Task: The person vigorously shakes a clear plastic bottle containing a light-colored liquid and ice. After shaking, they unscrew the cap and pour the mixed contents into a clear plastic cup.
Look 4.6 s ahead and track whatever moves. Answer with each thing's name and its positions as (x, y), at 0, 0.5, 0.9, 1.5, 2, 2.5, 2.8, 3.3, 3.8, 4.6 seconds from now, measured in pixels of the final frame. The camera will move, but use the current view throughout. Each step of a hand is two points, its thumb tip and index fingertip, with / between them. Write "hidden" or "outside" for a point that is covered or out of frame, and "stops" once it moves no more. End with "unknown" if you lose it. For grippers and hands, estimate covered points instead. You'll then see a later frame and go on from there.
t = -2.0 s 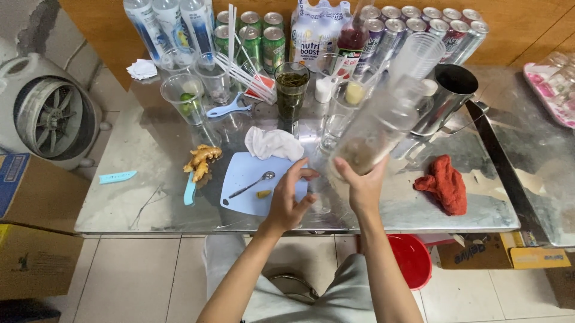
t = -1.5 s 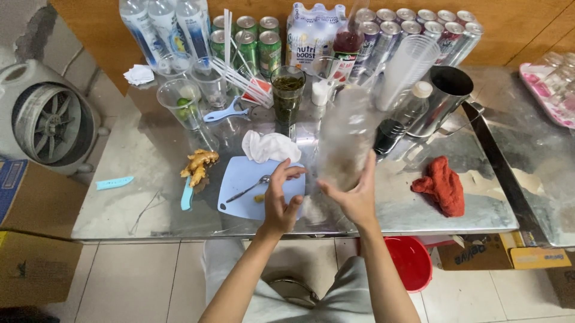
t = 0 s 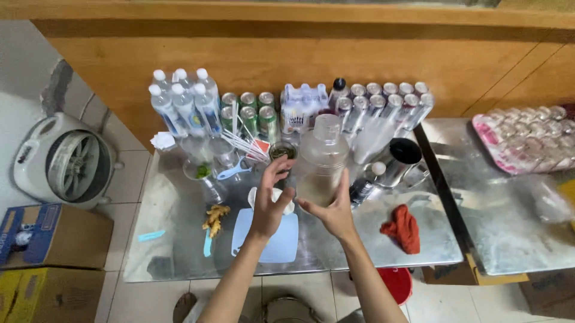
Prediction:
clear plastic cocktail shaker: (321, 163) (299, 145) (287, 142) (270, 152) (248, 150) (240, 157) (243, 149) (255, 138) (271, 125) (383, 121)
left hand: (296, 187)/(284, 156) (317, 177)/(288, 116) (304, 155)/(252, 110) (279, 147)/(228, 129) (256, 152)/(231, 142) (232, 157)/(214, 148) (238, 143)/(226, 139) (260, 130)/(215, 122) (266, 120)/(223, 101) (302, 120)/(300, 88)
right hand: (294, 201)/(330, 157) (288, 190)/(315, 128) (355, 176)/(326, 151) (362, 169)/(330, 159) (362, 170)/(330, 161) (367, 165)/(335, 158) (364, 161)/(331, 152) (369, 153)/(335, 144) (348, 159)/(335, 142) (356, 128)/(400, 97)

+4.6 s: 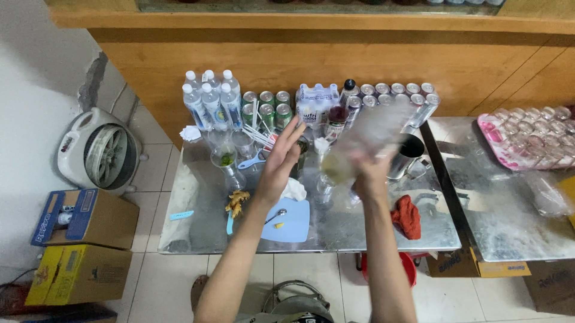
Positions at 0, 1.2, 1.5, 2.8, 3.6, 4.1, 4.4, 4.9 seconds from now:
clear plastic cocktail shaker: (367, 142) (411, 146) (403, 162) (346, 160) (376, 156) (358, 158) (346, 164) (361, 154)
left hand: (298, 146)/(298, 117) (271, 180)/(274, 173) (271, 178)/(276, 173) (268, 168)/(278, 161) (269, 171)/(279, 163) (271, 167)/(281, 159) (272, 170)/(282, 162) (265, 175)/(277, 167)
right hand: (343, 148)/(382, 122) (401, 142)/(401, 130) (394, 159)/(395, 150) (320, 163)/(337, 145) (367, 140)/(370, 141) (341, 155)/(354, 156) (334, 159)/(344, 172) (344, 153)/(363, 153)

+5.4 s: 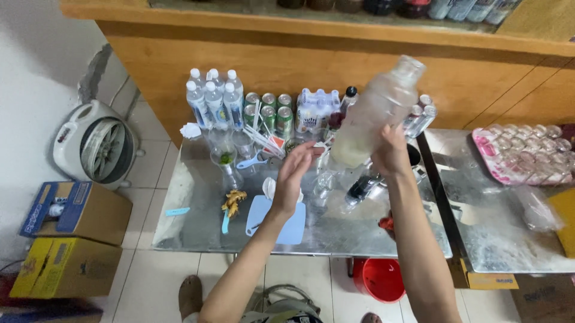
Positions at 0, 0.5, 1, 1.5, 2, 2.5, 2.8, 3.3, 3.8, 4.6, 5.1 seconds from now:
clear plastic cocktail shaker: (376, 115) (339, 108) (288, 121) (270, 158) (262, 164) (277, 178) (246, 164) (254, 173) (267, 165) (276, 168) (281, 169)
left hand: (309, 154)/(314, 142) (338, 103)/(313, 48) (320, 119)/(250, 87) (290, 162)/(218, 135) (276, 155)/(218, 133) (293, 174)/(234, 146) (249, 150)/(190, 151) (255, 162)/(201, 166) (271, 156)/(220, 149) (286, 159)/(242, 135) (289, 150)/(246, 133)
right hand: (383, 114)/(383, 91) (380, 112)/(359, 65) (413, 134)/(378, 112) (350, 177)/(325, 170) (337, 189)/(320, 183) (345, 187)/(325, 180) (350, 182)/(326, 175) (351, 186)/(328, 180) (348, 186)/(324, 180) (346, 182)/(325, 177) (344, 181)/(323, 174)

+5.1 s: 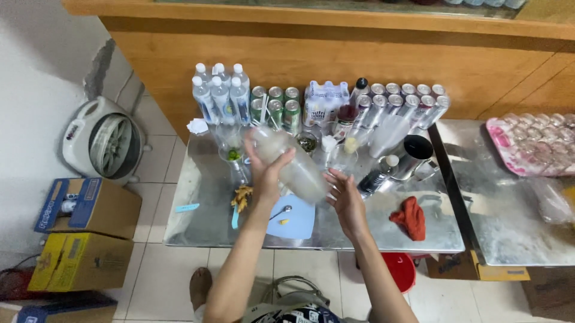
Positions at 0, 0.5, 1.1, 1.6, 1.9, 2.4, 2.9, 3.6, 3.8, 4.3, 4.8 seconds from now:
clear plastic cocktail shaker: (289, 165) (274, 154) (286, 167) (303, 163) (317, 164) (368, 159) (381, 167) (386, 168) (384, 167) (389, 170) (384, 169)
left hand: (298, 146)/(254, 129) (282, 144)/(226, 115) (271, 140)/(270, 123) (308, 161)/(269, 116) (314, 150)/(295, 115) (252, 172)/(261, 163) (258, 191)/(266, 184) (270, 192)/(278, 185) (269, 191)/(278, 184) (276, 193)/(283, 187) (280, 189)/(285, 179)
right hand: (353, 176)/(332, 169) (359, 180)/(335, 174) (355, 180)/(332, 171) (359, 179)/(336, 166) (308, 201)/(325, 158) (330, 181)/(347, 162) (348, 171)/(358, 164) (358, 178)/(356, 171) (353, 175)/(354, 174) (356, 184)/(367, 166) (358, 179)/(358, 168)

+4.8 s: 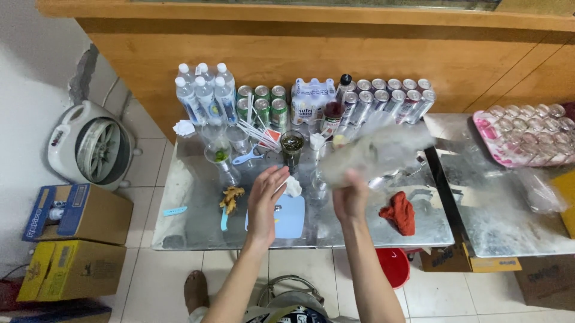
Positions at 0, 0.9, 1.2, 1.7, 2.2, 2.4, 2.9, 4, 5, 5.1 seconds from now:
clear plastic cocktail shaker: (376, 154) (353, 162) (377, 166) (363, 167) (378, 160) (375, 159) (375, 155) (328, 175) (344, 163) (341, 164)
left hand: (272, 177)/(277, 167) (239, 177)/(246, 163) (227, 186)/(248, 164) (232, 184)/(253, 163) (244, 186)/(261, 166) (247, 180)/(262, 161) (246, 186)/(260, 166) (295, 197)/(281, 155) (286, 196)/(273, 156) (293, 194)/(276, 152)
right hand: (350, 164)/(350, 154) (319, 179)/(340, 163) (351, 179)/(350, 180) (335, 178)/(341, 170) (350, 166)/(349, 163) (349, 167)/(346, 162) (342, 171)/(345, 163) (298, 211)/(326, 174) (320, 180)/(333, 173) (309, 194)/(333, 168)

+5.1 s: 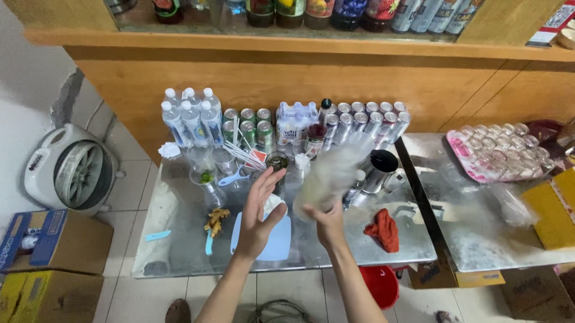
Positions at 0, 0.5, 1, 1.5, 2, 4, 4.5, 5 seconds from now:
clear plastic cocktail shaker: (331, 178) (291, 179) (316, 149) (318, 168) (330, 183) (336, 207) (328, 215) (304, 193)
left hand: (288, 205)/(270, 167) (305, 186)/(268, 146) (319, 180)/(310, 157) (338, 197)/(322, 166) (335, 244)/(329, 209) (335, 266)/(343, 241) (336, 241)/(335, 244) (317, 219)/(269, 215)
right hand: (302, 208)/(323, 183) (292, 210)/(312, 161) (337, 126)/(317, 114) (336, 130)/(315, 120) (339, 137)/(330, 129) (352, 139)/(325, 135) (340, 154)/(324, 146) (349, 161)/(330, 150)

